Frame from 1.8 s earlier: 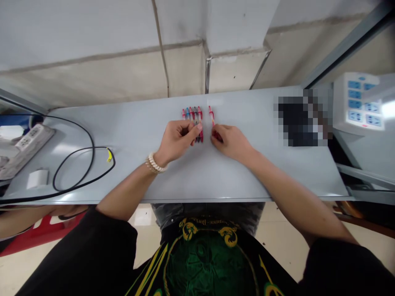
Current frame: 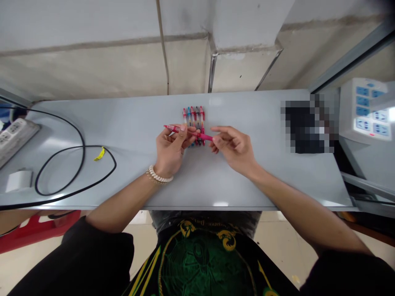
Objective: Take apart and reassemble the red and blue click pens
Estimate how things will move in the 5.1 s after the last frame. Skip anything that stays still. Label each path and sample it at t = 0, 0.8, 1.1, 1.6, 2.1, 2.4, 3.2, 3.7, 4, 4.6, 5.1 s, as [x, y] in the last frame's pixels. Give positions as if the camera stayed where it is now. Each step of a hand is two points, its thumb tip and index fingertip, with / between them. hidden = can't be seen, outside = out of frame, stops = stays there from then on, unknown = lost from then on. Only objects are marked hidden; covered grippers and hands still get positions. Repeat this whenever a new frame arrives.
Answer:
red click pen: [191, 133] [188, 133] [195, 144] [195, 137] [193, 135] [194, 135] [197, 138] stops
left hand: [190, 123]/[185, 129] [180, 116]/[178, 125] [191, 123]/[188, 130] [185, 119]/[185, 123] [182, 117]/[179, 126] [182, 121]/[183, 120] [186, 122]/[186, 123] [189, 123]/[185, 125] [196, 127]/[191, 132] [195, 127]/[191, 133] [198, 130]/[191, 134]
right hand: [210, 139]/[208, 135] [207, 145]/[206, 137] [206, 165]/[195, 151] [206, 160]/[199, 149] [206, 161]/[199, 149] [205, 161]/[199, 149] [208, 150]/[202, 143] [210, 145]/[206, 140] [210, 145]/[209, 143] [214, 142]/[211, 143] [217, 133]/[213, 139]

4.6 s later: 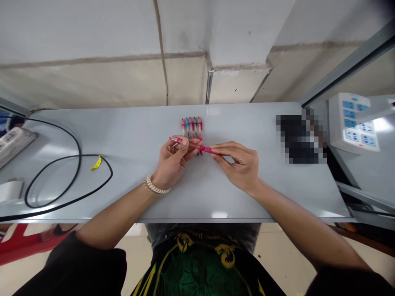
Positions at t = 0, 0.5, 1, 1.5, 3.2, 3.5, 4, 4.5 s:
red click pen: [197, 147] [197, 147] [193, 146] [193, 146] hidden [150, 128] [150, 135] [150, 135]
red click pen: [201, 132] [201, 132] [201, 132] [201, 132] [200, 134] [213, 135] [221, 135] [190, 145]
right hand: [211, 152]/[208, 153] [214, 144]/[211, 149] [209, 153]/[210, 152] [209, 155]/[208, 154] [202, 152]/[198, 146] [202, 148]/[203, 147] [217, 148]/[217, 149] [202, 157]/[203, 154]

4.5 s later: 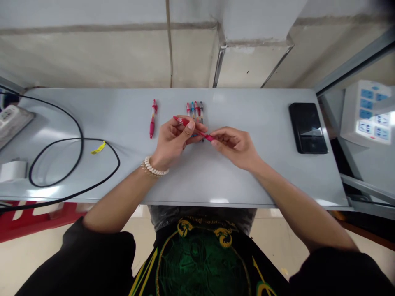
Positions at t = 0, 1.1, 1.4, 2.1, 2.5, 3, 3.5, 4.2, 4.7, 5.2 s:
red click pen: [197, 130] [200, 129] [202, 130] [196, 139] [195, 131] [185, 123] [187, 124] [199, 134] [204, 133] [203, 132]
left hand: [199, 122]/[195, 123] [195, 116]/[190, 122] [194, 115]/[190, 122] [187, 110]/[188, 118] [179, 108]/[184, 111] [178, 105]/[178, 113] [177, 105]/[179, 113] [188, 112]/[186, 119] [198, 116]/[192, 124] [198, 119]/[192, 124]
right hand: [209, 143]/[209, 140] [213, 137]/[210, 132] [211, 141]/[210, 131] [204, 160]/[196, 148] [206, 151]/[206, 146] [207, 152]/[218, 147] [208, 147]/[211, 142] [211, 147]/[209, 144] [213, 144]/[211, 141] [216, 140]/[216, 133]

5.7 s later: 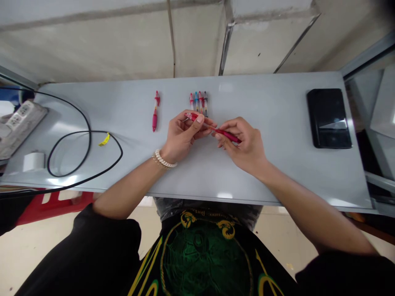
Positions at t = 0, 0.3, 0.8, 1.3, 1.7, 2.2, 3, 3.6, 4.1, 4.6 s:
red click pen: [213, 128] [210, 129] [208, 126] [206, 124] [203, 122] [203, 122] [201, 129] [171, 122] [167, 109] [176, 110]
black click pen: [206, 110] [206, 110] [206, 110] [206, 110] [206, 110] [206, 110] [206, 110] [206, 110] [206, 110] [216, 114]
left hand: [207, 115]/[200, 120] [203, 112]/[197, 110] [197, 108]/[188, 105] [197, 109]/[186, 97] [193, 107]/[183, 97] [194, 107]/[182, 96] [183, 97]/[193, 112] [162, 89]/[169, 107] [170, 112]/[169, 98] [179, 119]/[180, 106]
right hand: [213, 135]/[220, 129] [213, 140]/[212, 132] [215, 135]/[212, 135] [216, 133]/[215, 134] [213, 137]/[216, 130] [213, 134]/[216, 135] [205, 141]/[215, 152] [212, 143]/[209, 142] [211, 137]/[206, 130] [219, 128]/[213, 127]

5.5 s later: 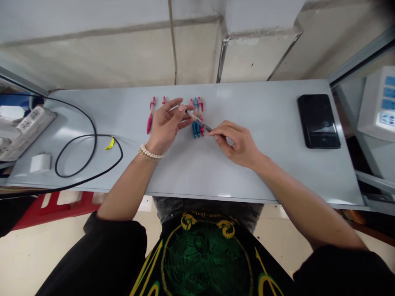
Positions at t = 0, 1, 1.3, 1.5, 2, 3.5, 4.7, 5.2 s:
left hand: [186, 105]/[183, 102] [191, 105]/[186, 114] [193, 108]/[188, 115] [190, 107]/[186, 113] [188, 104]/[185, 112] [182, 105]/[181, 105] [194, 110]/[188, 110] [192, 110]/[187, 109]
right hand: [216, 135]/[209, 138] [216, 127]/[215, 127] [215, 128]/[213, 128] [215, 130]/[215, 129] [216, 132]/[218, 124] [214, 133]/[218, 129] [220, 130]/[223, 124] [218, 132]/[221, 131]

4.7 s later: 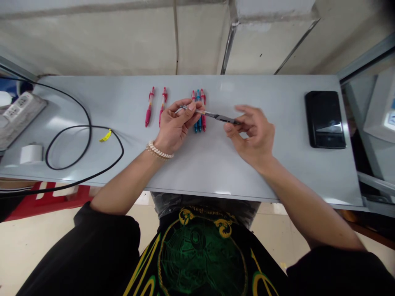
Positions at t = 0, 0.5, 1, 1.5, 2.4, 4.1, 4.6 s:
black click pen: [209, 114] [205, 114] [206, 116] [189, 123] [199, 131] [182, 121] [181, 119]
left hand: [196, 103]/[190, 103] [194, 103]/[189, 101] [195, 104]/[190, 101] [188, 97]/[180, 91] [197, 103]/[195, 100] [187, 96]/[176, 86] [182, 99]/[176, 88]
right hand: [223, 125]/[227, 119] [221, 126]/[224, 126] [222, 124]/[226, 135] [208, 140]/[214, 149] [208, 137]/[209, 133] unknown

